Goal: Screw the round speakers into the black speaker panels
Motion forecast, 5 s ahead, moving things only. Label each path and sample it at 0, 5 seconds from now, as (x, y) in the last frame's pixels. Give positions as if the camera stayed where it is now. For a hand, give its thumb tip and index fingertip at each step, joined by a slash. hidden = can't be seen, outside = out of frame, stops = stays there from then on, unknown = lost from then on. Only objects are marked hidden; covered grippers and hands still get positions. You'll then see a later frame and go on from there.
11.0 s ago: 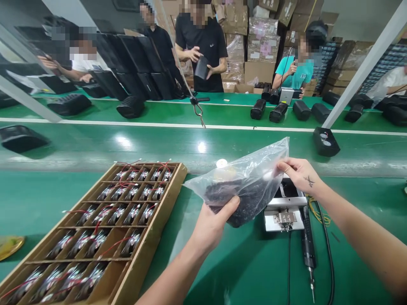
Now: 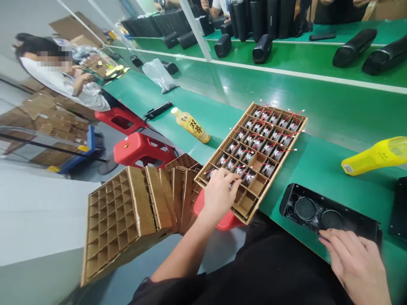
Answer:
black speaker panel: (329, 219) (326, 204)
left hand: (240, 178)/(242, 181) (277, 216)/(297, 203)
right hand: (327, 237)/(321, 234) (306, 199)/(316, 200)

